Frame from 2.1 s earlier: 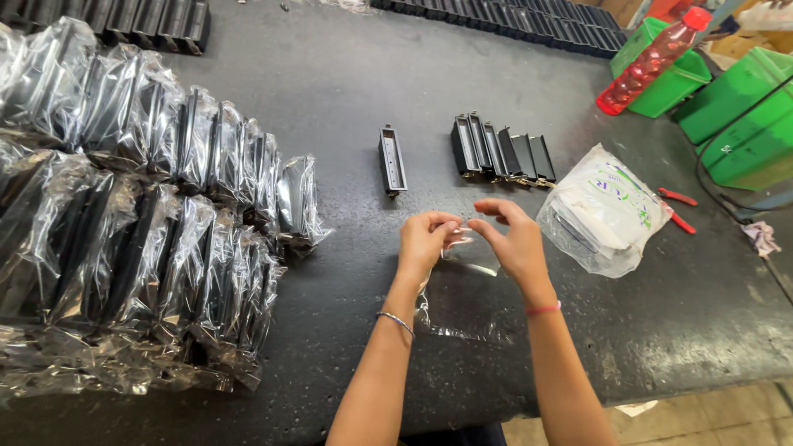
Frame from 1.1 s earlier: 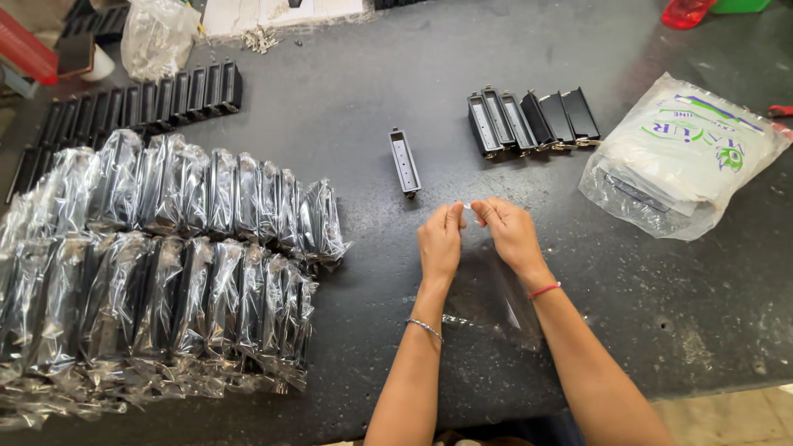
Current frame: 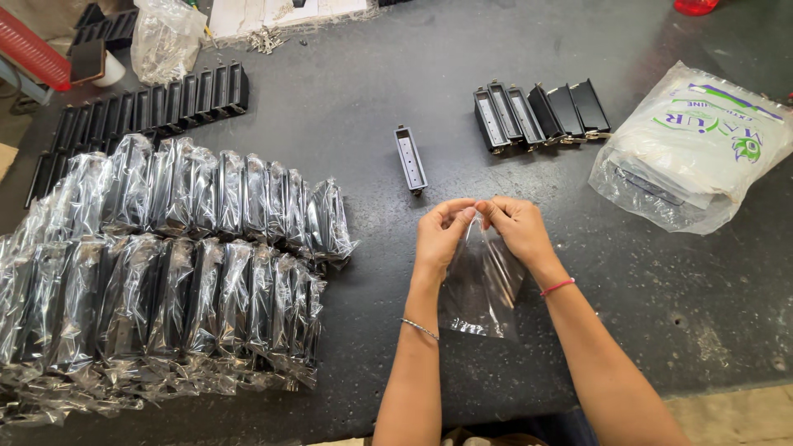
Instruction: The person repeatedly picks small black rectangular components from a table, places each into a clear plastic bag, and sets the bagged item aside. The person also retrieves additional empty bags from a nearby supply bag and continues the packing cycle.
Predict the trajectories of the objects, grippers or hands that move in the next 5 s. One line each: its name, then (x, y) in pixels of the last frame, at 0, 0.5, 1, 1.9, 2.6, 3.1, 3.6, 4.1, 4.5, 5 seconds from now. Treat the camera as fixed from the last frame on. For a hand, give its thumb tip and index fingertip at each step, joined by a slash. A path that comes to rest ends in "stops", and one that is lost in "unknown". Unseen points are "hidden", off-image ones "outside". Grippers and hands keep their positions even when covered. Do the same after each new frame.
clear plastic bag: (480, 278) (468, 279) (464, 274) (463, 276) (475, 281) (463, 256) (458, 232) (479, 252) (544, 192) (549, 197)
left hand: (471, 208)/(472, 203) (461, 201)/(466, 211) (449, 199)/(456, 207) (442, 203)/(439, 213) (447, 214)/(458, 221) (433, 196)/(439, 207) (425, 203)/(432, 189) (477, 212)/(479, 198) (534, 255)/(529, 249) (518, 239)/(512, 231)
right hand: (480, 202)/(486, 225) (479, 204)/(479, 222) (475, 203)/(471, 209) (462, 204)/(460, 209) (476, 196)/(469, 212) (489, 200)/(481, 213) (513, 188)/(497, 205) (486, 243)/(470, 222) (523, 175)/(532, 148) (502, 189)/(544, 149)

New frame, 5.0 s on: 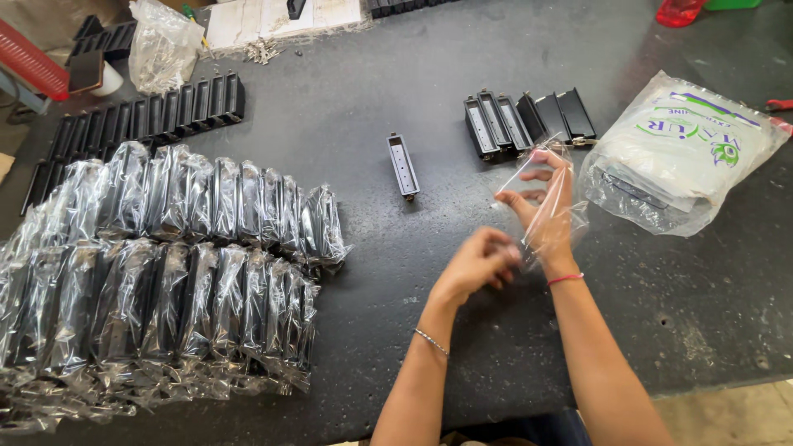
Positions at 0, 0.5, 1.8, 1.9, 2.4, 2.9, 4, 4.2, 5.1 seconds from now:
clear plastic bag: (540, 204) (454, 228) (433, 235) (432, 234) (433, 231) (421, 243) (424, 230) (417, 225) (416, 213)
black rectangular component: (403, 166) (403, 166) (403, 166) (409, 160) (502, 159) (497, 222) (445, 223) (449, 218) (425, 214)
left hand: (511, 246)/(504, 238) (406, 222)/(403, 220) (485, 236)/(481, 217) (491, 232)/(482, 216) (481, 220)/(481, 206) (461, 216)/(459, 200) (475, 218)/(470, 199) (460, 236)/(457, 195) (453, 246)/(431, 206)
right hand: (494, 197)/(533, 157) (462, 250)/(457, 197) (414, 183)/(431, 177) (414, 180)/(431, 176) (538, 160)/(527, 158) (519, 215)/(512, 219) (485, 224)/(483, 226) (485, 212)/(485, 218) (463, 225)/(463, 220)

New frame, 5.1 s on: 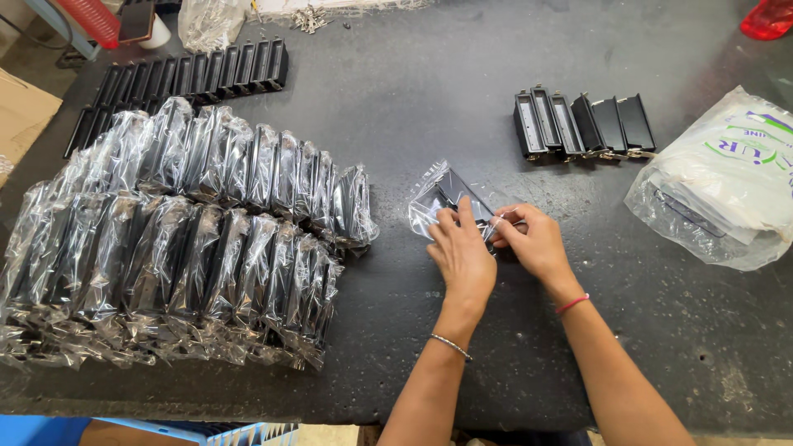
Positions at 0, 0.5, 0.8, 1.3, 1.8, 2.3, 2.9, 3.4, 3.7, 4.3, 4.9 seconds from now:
clear plastic bag: (449, 204) (456, 211) (459, 219) (479, 225) (507, 270) (502, 276) (490, 238) (505, 204) (503, 208) (494, 235) (492, 233)
black rectangular component: (461, 207) (464, 214) (461, 219) (470, 229) (499, 272) (497, 278) (493, 244) (509, 212) (509, 214) (496, 238) (494, 237)
left hand: (482, 243)/(465, 199) (506, 246)/(507, 199) (516, 247)/(519, 201) (459, 224)/(477, 204) (499, 240)/(482, 219) (501, 245)/(474, 245) (471, 198)/(469, 211) (465, 198)/(428, 173) (495, 211)/(486, 204) (488, 207)/(473, 202) (496, 211)/(463, 193)
right hand: (495, 223)/(495, 217) (496, 234)/(497, 222) (515, 251)/(497, 238) (504, 249)/(496, 244) (536, 206)/(535, 198) (546, 200)/(545, 194) (519, 213)/(507, 204) (532, 201)/(525, 199) (534, 203)/(521, 197) (513, 216)/(499, 207) (510, 219)/(494, 205)

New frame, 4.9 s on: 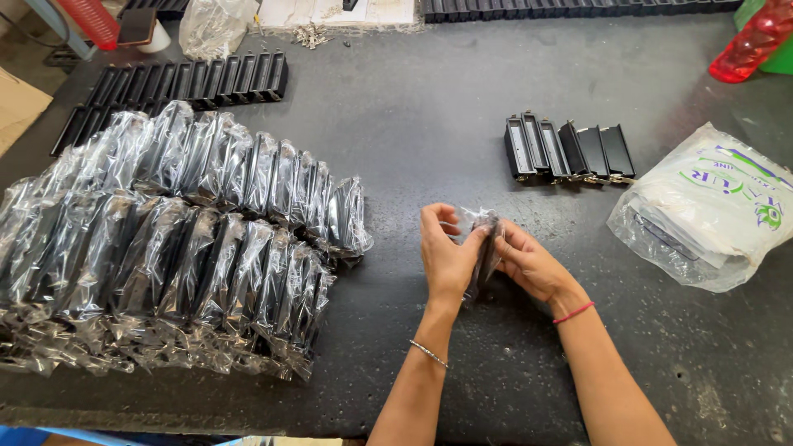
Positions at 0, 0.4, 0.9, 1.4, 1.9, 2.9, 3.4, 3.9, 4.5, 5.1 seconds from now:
clear plastic bag: (481, 251) (480, 248) (500, 244) (488, 248) (501, 238) (518, 236) (513, 232) (515, 242) (517, 240) (488, 237)
black rectangular component: (482, 255) (478, 252) (495, 247) (483, 252) (497, 241) (512, 240) (509, 238) (512, 246) (514, 243) (488, 239)
left hand: (485, 230)/(453, 211) (487, 228)/(474, 218) (499, 246)/(485, 227) (487, 239)/(480, 223) (487, 238)/(482, 221) (493, 241)/(495, 221) (489, 238)/(499, 218) (496, 242)/(506, 224) (488, 245)/(500, 224) (496, 234)/(485, 211)
right hand: (498, 238)/(482, 224) (490, 240)/(484, 229) (508, 222)/(506, 215) (535, 210)/(529, 201) (501, 235)/(491, 216) (502, 226)/(494, 219) (527, 220)/(499, 221) (513, 230)/(501, 223) (504, 226)/(496, 219) (504, 230)/(500, 220)

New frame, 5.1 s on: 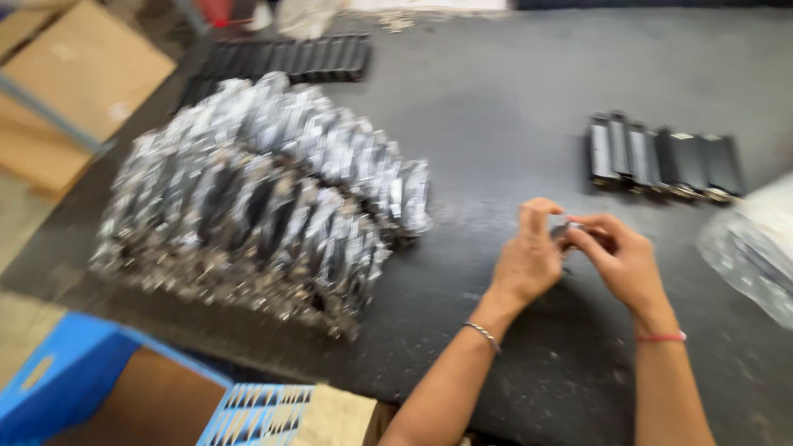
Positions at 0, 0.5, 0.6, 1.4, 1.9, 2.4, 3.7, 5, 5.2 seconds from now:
clear plastic bag: (561, 235) (449, 171) (415, 165) (459, 194) stops
black rectangular component: (560, 238) (444, 179) (412, 171) (455, 196) stops
black rectangular component: (602, 151) (602, 151) (602, 151) (602, 151) (589, 139) (574, 187) (582, 221) (589, 224) (582, 221)
black rectangular component: (621, 146) (621, 146) (621, 146) (621, 146) (607, 138) (595, 187) (623, 228) stops
black rectangular component: (641, 157) (641, 157) (641, 157) (641, 157) (628, 148) (620, 197) (673, 235) stops
left hand: (565, 237)/(557, 211) (449, 158)/(441, 147) (410, 142)/(406, 131) (524, 181)/(536, 152) (599, 185)/(611, 169) (582, 239)/(592, 224) (580, 245)/(566, 241) (588, 226)/(562, 207) (573, 224)/(551, 205)
right hand: (575, 236)/(571, 224) (578, 214)/(584, 191) (576, 213)/(583, 191) (619, 211)/(617, 205) (632, 211)/(625, 207) (644, 213)/(637, 207) (740, 263)/(737, 253) outside outside

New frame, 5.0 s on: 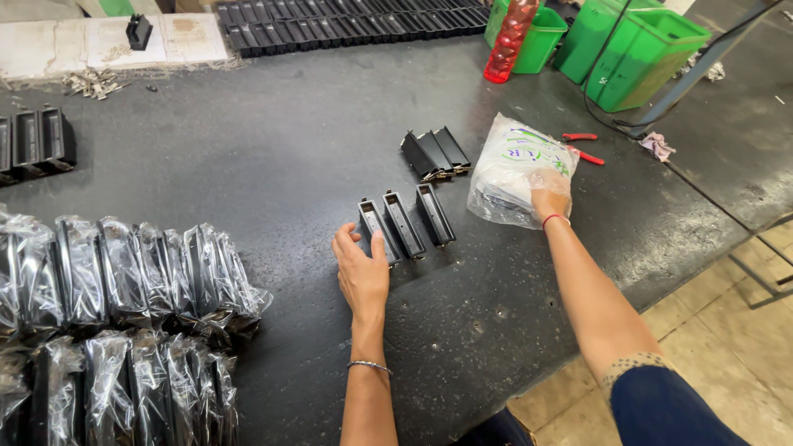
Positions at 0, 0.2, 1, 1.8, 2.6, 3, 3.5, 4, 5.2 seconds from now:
clear plastic bag: hidden hidden hidden (472, 252) (407, 250) (397, 253) (394, 253) (382, 249) (380, 316)
left hand: (377, 234)/(351, 227) (366, 237)/(342, 229) (369, 235)/(349, 224) (453, 276)/(442, 257) (371, 249)/(364, 227) (378, 252)/(369, 229) (371, 254)/(362, 232) (362, 247)/(350, 225) (350, 245)/(350, 241)
right hand: (524, 165)/(528, 164) (528, 167)/(530, 164) (508, 188)/(517, 186) (473, 276)/(471, 269) (461, 254)/(464, 238) (521, 196)/(519, 175) (509, 172)/(521, 162) (447, 231)/(447, 194) (366, 250)/(366, 246)

